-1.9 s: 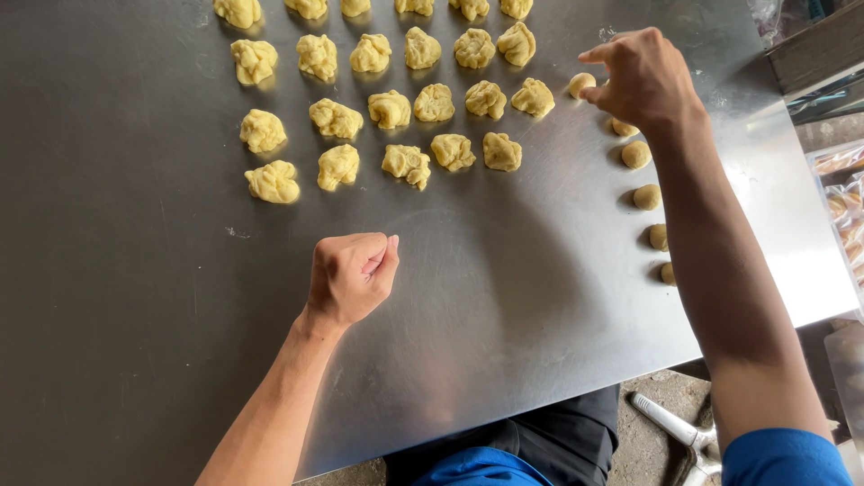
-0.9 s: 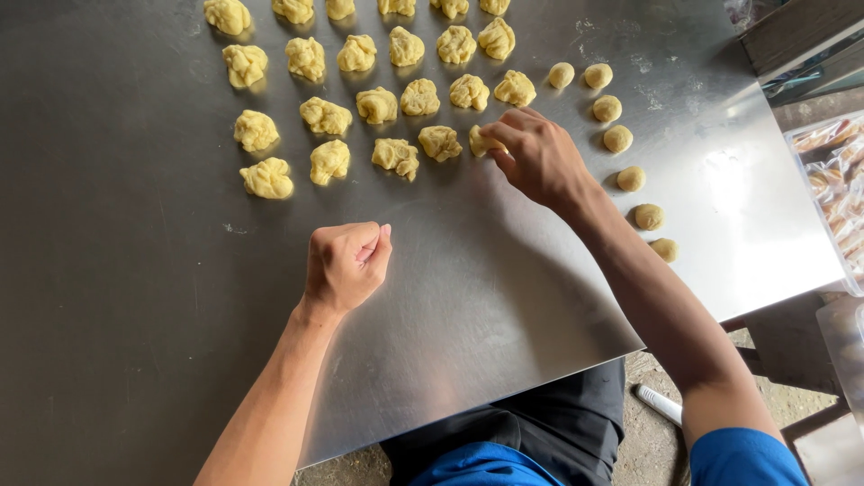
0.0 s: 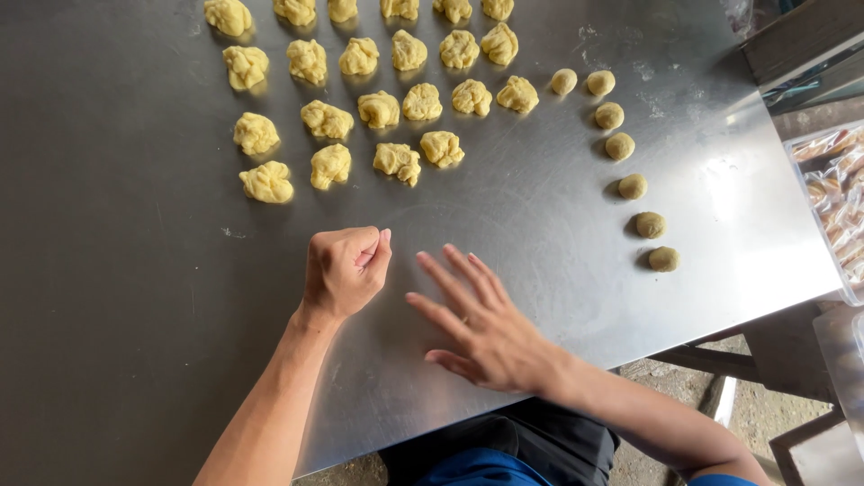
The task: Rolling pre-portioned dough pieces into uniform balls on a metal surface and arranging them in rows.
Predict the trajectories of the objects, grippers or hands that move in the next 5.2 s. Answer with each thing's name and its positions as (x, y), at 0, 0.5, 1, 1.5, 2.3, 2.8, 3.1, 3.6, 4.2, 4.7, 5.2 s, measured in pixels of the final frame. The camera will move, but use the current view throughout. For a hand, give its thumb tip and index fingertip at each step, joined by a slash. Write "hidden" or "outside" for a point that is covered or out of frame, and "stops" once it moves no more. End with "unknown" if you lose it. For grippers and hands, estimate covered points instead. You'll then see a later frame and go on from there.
left hand: (381, 229)/(354, 275) (380, 230)/(352, 274) (378, 227)/(350, 271) (356, 218)/(332, 268) (365, 222)/(334, 264) (364, 223)/(335, 264) (363, 221)/(334, 263) (369, 222)/(344, 269) (366, 220)/(339, 263) stops
right hand: (425, 352)/(404, 295) (434, 308)/(435, 237) (402, 311)/(401, 233) (392, 324)/(379, 272) (451, 324)/(444, 281) (448, 307)/(433, 265) (395, 341)/(377, 299) (403, 359)/(387, 318) (397, 342)/(379, 299) (424, 366)/(410, 322) (465, 356)/(457, 312)

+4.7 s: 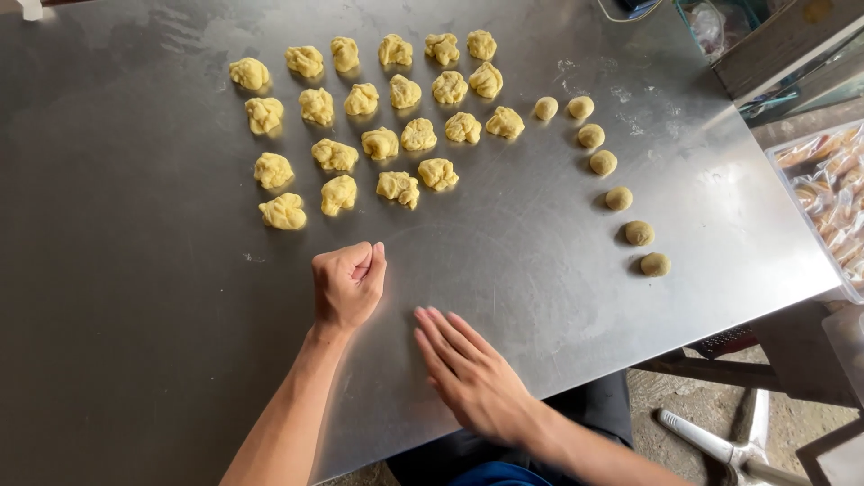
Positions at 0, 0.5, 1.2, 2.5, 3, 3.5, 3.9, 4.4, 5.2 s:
right hand: (429, 374)/(415, 333) (467, 364)/(458, 323) (412, 362)/(394, 323) (416, 303)/(403, 262) (407, 332)/(385, 304) (450, 370)/(424, 338) (469, 287)/(457, 247) (406, 275)/(392, 233) (471, 317)/(456, 278)

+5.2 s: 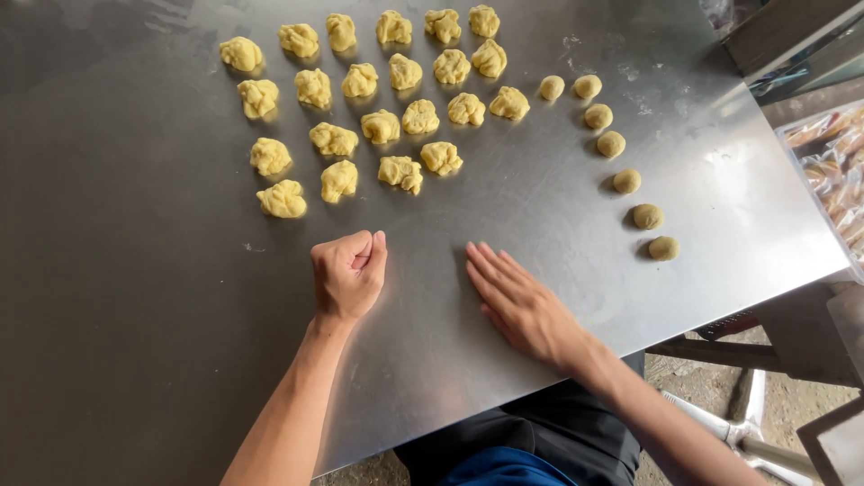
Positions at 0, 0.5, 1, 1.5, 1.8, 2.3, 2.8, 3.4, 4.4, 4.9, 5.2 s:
right hand: (478, 306)/(462, 267) (456, 276)/(442, 234) (423, 264)/(407, 227) (395, 303)/(378, 267) (471, 298)/(457, 258) (413, 251)/(397, 214) (401, 333)/(376, 303) (426, 352)/(419, 292) (467, 281)/(453, 241) (409, 253)/(394, 212) (488, 330)/(473, 288)

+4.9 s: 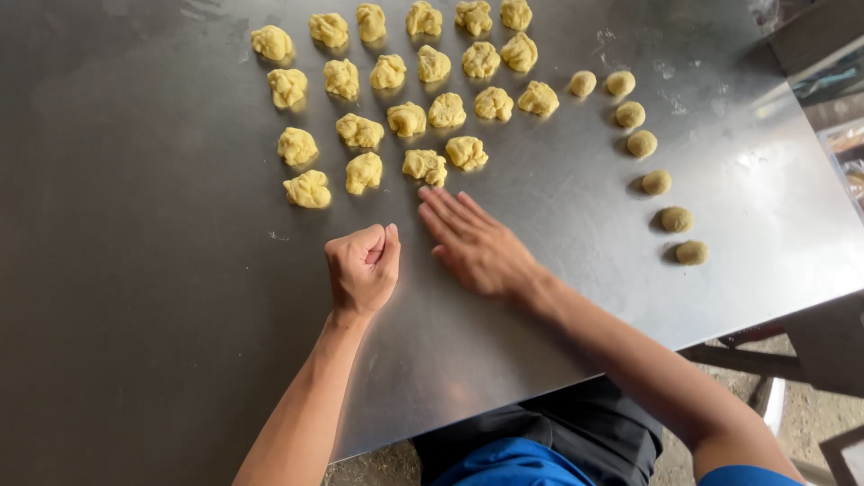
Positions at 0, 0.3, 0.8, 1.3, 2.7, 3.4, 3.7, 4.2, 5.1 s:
right hand: (432, 249)/(418, 207) (509, 329)/(496, 286) (457, 258)/(448, 210) (430, 306)/(416, 258) (433, 266)/(430, 205) (469, 272)/(463, 217) (416, 307)/(397, 266) (451, 344)/(437, 293) (465, 255)/(458, 209)

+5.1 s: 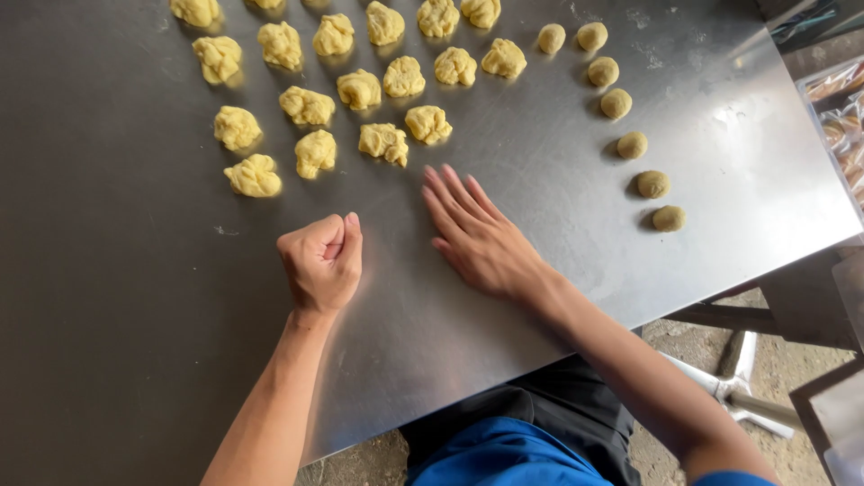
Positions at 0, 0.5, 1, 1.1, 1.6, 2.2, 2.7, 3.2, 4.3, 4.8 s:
right hand: (431, 240)/(421, 191) (413, 246)/(402, 215) (388, 270)/(370, 234) (407, 246)/(395, 210) (478, 256)/(458, 218) (517, 217)/(490, 210) (516, 219)/(489, 213) (517, 217)/(489, 216) (461, 294)/(441, 257) (457, 256)/(441, 218)

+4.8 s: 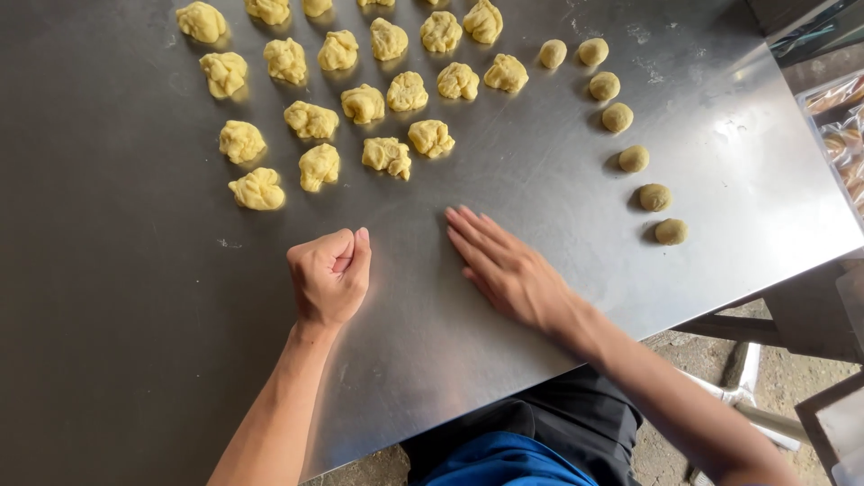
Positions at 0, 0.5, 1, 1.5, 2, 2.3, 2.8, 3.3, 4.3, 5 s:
left hand: (354, 230)/(336, 283) (355, 229)/(337, 283) (354, 231)/(335, 282) (356, 231)/(335, 282) (356, 230)/(336, 281) (357, 230)/(336, 283) (360, 230)/(337, 281) (358, 231)/(334, 282) (332, 225)/(324, 280) (328, 226)/(320, 286)
right hand: (459, 270)/(444, 231) (456, 269)/(441, 228) (442, 246)/(427, 207) (410, 245)/(393, 212) (383, 264)/(368, 233) (451, 315)/(433, 280) (453, 300)/(432, 260) (455, 284)/(434, 241) (366, 285)/(341, 257) (409, 253)/(389, 215)

